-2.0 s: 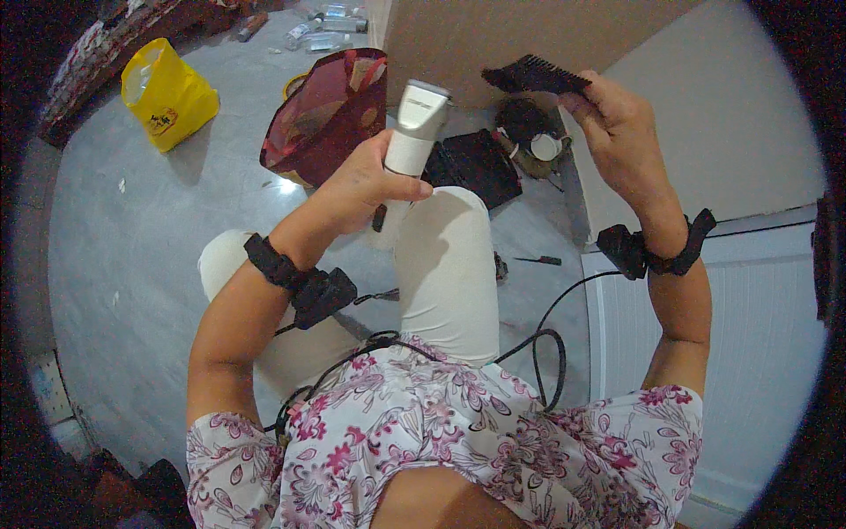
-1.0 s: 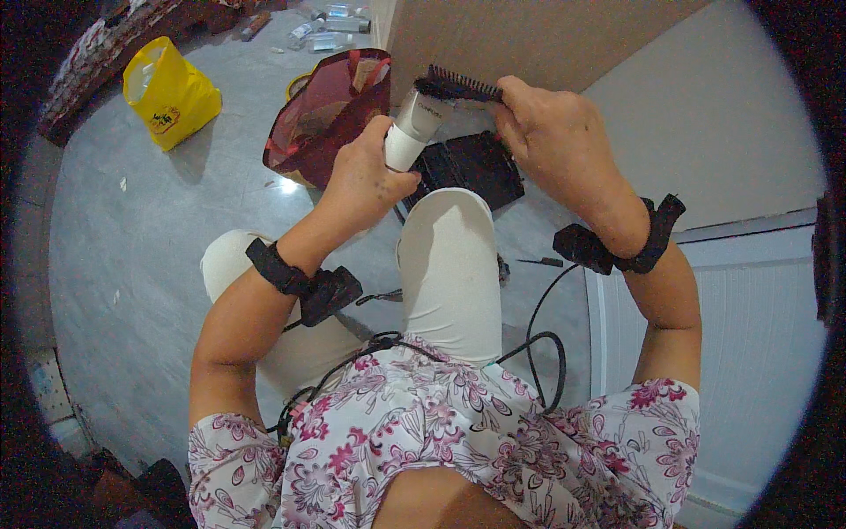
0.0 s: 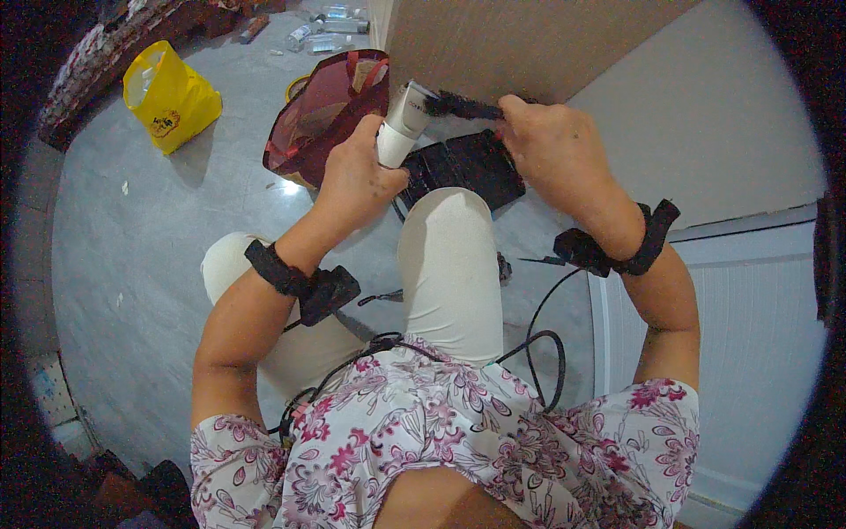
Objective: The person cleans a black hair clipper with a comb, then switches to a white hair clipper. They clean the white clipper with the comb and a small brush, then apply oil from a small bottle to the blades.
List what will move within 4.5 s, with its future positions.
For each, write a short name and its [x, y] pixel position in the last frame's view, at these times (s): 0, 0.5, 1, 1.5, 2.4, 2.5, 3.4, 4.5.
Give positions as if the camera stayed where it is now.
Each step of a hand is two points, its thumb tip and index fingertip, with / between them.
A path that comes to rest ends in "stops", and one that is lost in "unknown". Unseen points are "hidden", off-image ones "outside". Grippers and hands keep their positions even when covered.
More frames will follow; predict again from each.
black comb brush: [468, 107] [470, 92] [485, 85] [497, 96] [458, 91] [457, 101] [466, 113] [501, 86]
left hand: [409, 164]/[391, 133] [400, 165]/[387, 132] [414, 157]/[387, 132] [407, 160]/[387, 128] [407, 178]/[401, 141] [403, 175]/[395, 137] [419, 182]/[405, 142] [409, 164]/[398, 128]
right hand: [507, 126]/[517, 120] [507, 117]/[519, 111] [522, 107]/[530, 98] [529, 115]/[532, 109] [502, 117]/[512, 108] [502, 124]/[514, 117] [496, 134]/[509, 131] [535, 111]/[525, 93]

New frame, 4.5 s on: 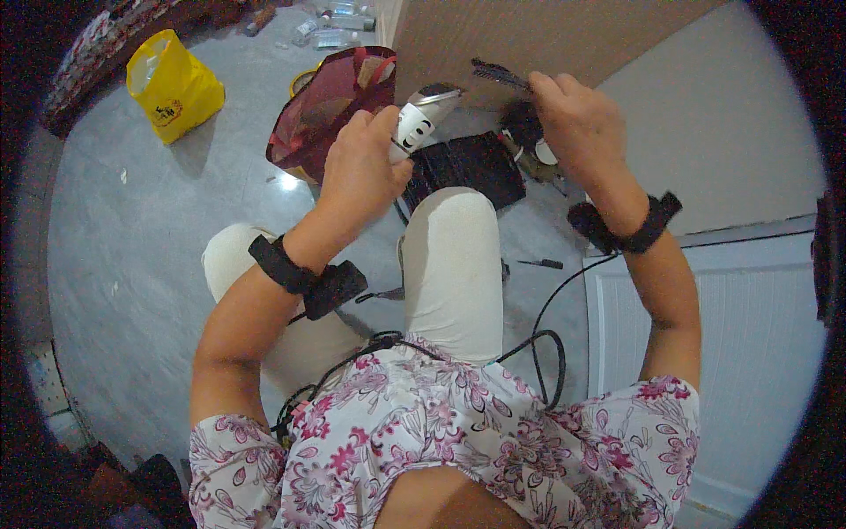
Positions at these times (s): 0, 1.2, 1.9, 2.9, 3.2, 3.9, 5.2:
white hair clipper: [407, 136] [418, 131] [420, 151] [410, 150] [413, 153] [414, 156] [431, 147]
black comb brush: [505, 75] [531, 83] [537, 69] [530, 79] [527, 77] [516, 48] [512, 88]
left hand: [409, 155]/[398, 118] [391, 146]/[411, 107] [438, 174]/[435, 144] [426, 160]/[434, 144] [419, 153]/[438, 139] [433, 166]/[440, 139] [451, 146]/[457, 124]
right hand: [540, 102]/[530, 82] [554, 101]/[560, 99] [558, 96]/[566, 98] [550, 106]/[560, 105] [549, 103]/[552, 98] [527, 80]/[535, 88] [517, 116]/[521, 122]

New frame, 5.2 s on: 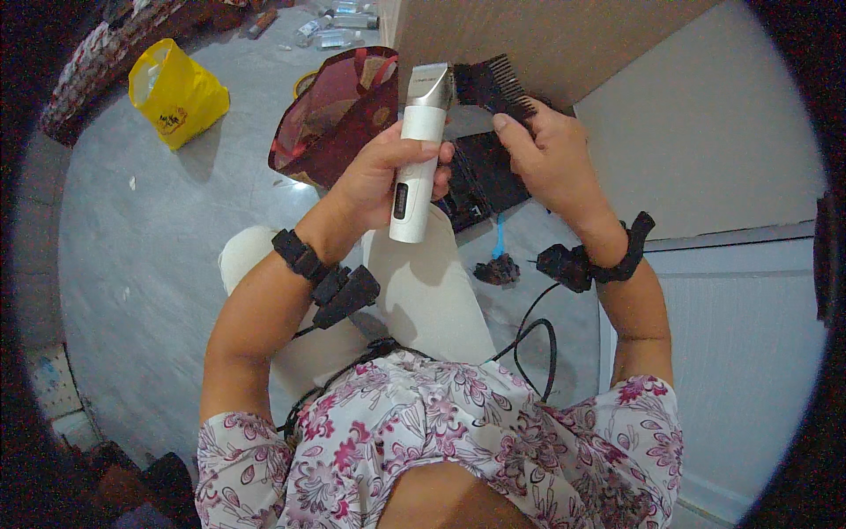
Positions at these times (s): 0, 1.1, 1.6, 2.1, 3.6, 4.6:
white hair clipper: [419, 151] [422, 152] [405, 148] [408, 157] [433, 157] [435, 166]
black comb brush: [497, 87] [508, 81] [491, 87] [508, 78] [538, 76] [528, 92]
left hand: [438, 149]/[445, 127] [443, 157]/[448, 129] [399, 106]/[440, 119] [392, 99]/[456, 130] [439, 162]/[458, 125] [438, 183]/[459, 145]
right hand: [502, 114]/[509, 121] [513, 113]/[516, 124] [501, 122]/[499, 111] [515, 110]/[512, 105] [538, 110]/[538, 129] [538, 129]/[540, 118]

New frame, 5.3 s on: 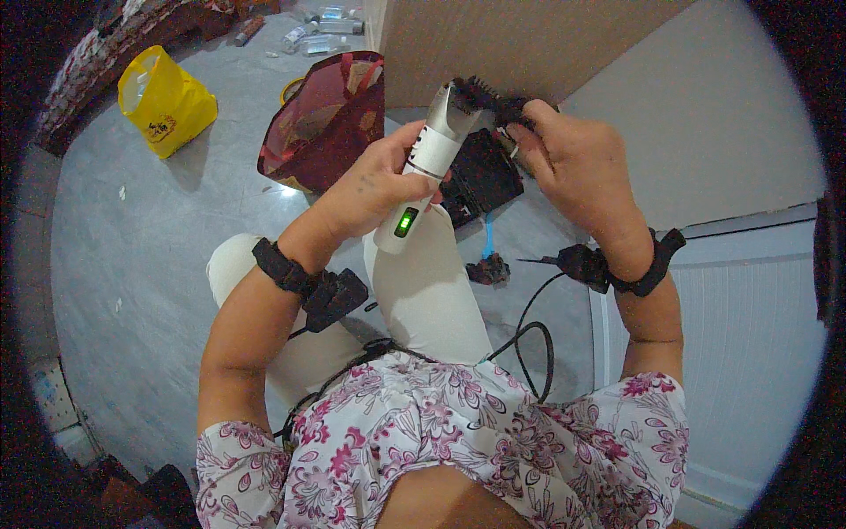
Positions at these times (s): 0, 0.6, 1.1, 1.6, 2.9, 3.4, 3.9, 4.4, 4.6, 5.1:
white hair clipper: [426, 167] [426, 164] [421, 156] [415, 148] [398, 119] [412, 130] [415, 135] [415, 117] [415, 119] [395, 116]
black comb brush: [494, 102] [511, 95] [506, 93] [510, 88] [549, 129] [519, 209] [512, 215] [512, 212] [513, 212] [501, 236]
left hand: [435, 188]/[451, 144] [441, 188]/[452, 139] [438, 181]/[436, 118] [430, 166]/[416, 103] [412, 102]/[416, 101] [410, 118]/[431, 106] [417, 129]/[431, 111] [419, 110]/[425, 96] [414, 107]/[424, 97] [395, 102]/[408, 95]
right hand: [520, 133]/[529, 122] [525, 126]/[541, 124] [527, 129]/[538, 122] [528, 133]/[542, 124] [541, 156]/[552, 166] [514, 230]/[520, 238] [506, 236]/[512, 242] [497, 236]/[504, 243] [497, 238]/[503, 246] [485, 253]/[491, 263]

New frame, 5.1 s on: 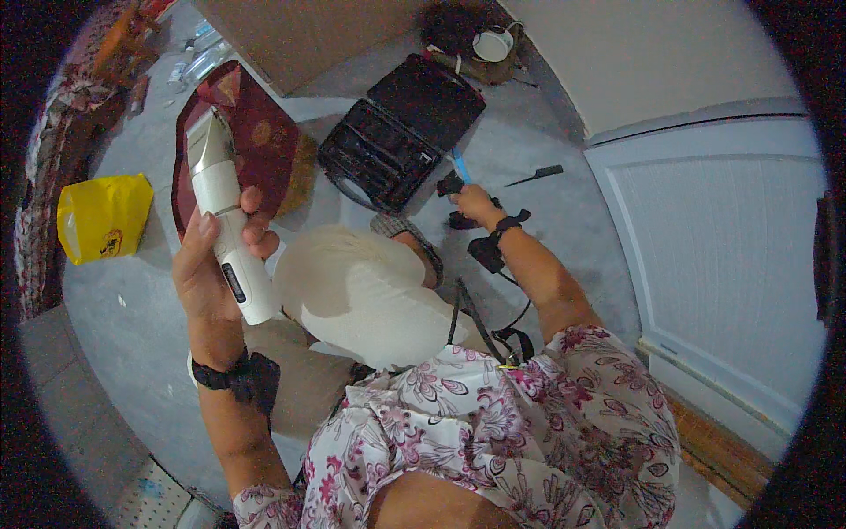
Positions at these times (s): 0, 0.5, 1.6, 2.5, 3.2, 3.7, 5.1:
white hair clipper: [227, 218] [248, 230] [233, 253] [190, 378] [198, 403] [168, 386] [160, 425]
black comb brush: [451, 185] [450, 183] [452, 220] stops
small translucent oil bottle: hidden hidden hidden [184, 327] [193, 394] hidden [144, 433]
small black bottle cap: hidden hidden hidden [173, 319] [173, 386] hidden [128, 448]
left hand: [212, 220]/[235, 172] [222, 230]/[251, 192] [232, 275]/[244, 207] [184, 402]/[157, 290] [181, 425]/[171, 346] [131, 389]/[132, 332] [134, 445]/[116, 365]
right hand: [450, 196]/[461, 202] [465, 188]/[469, 192] [513, 106]/[506, 106] [202, 355]/[163, 300] [180, 414]/[172, 363] unknown

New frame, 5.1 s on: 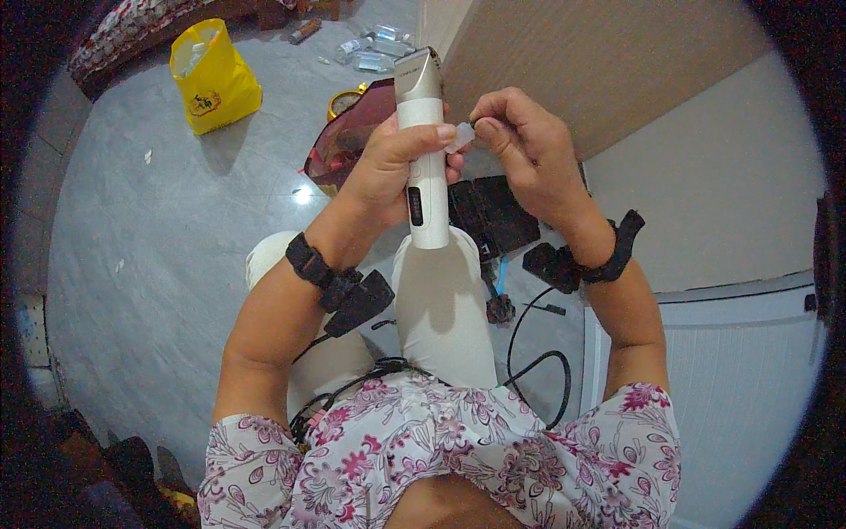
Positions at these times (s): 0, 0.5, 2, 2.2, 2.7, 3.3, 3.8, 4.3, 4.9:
white hair clipper: [423, 151] [422, 154] [423, 166] [422, 167] [437, 180] [460, 188] [477, 191] [487, 195] [501, 183]
small translucent oil bottle: [460, 136] [458, 142] [460, 157] [460, 156] [472, 155] [472, 186] [506, 199] [520, 201] [564, 169]
small black bottle cap: [475, 126] hidden [476, 148] [486, 139] hidden hidden hidden hidden hidden
left hand: [450, 130]/[446, 114] [450, 137]/[446, 121] [450, 154]/[445, 137] [448, 153]/[441, 137] [451, 151]/[464, 141] [472, 171]/[469, 172] [502, 188]/[498, 171] [520, 193]/[507, 174] [525, 167]/[517, 153]
right hand: [483, 124]/[482, 118] [483, 130]/[486, 128] [482, 150]/[487, 140] [492, 143]/[492, 131] [517, 224]/[518, 222] [488, 315]/[490, 314] [478, 311]/[484, 308] [523, 221]/[530, 202] [556, 175]/[556, 160]

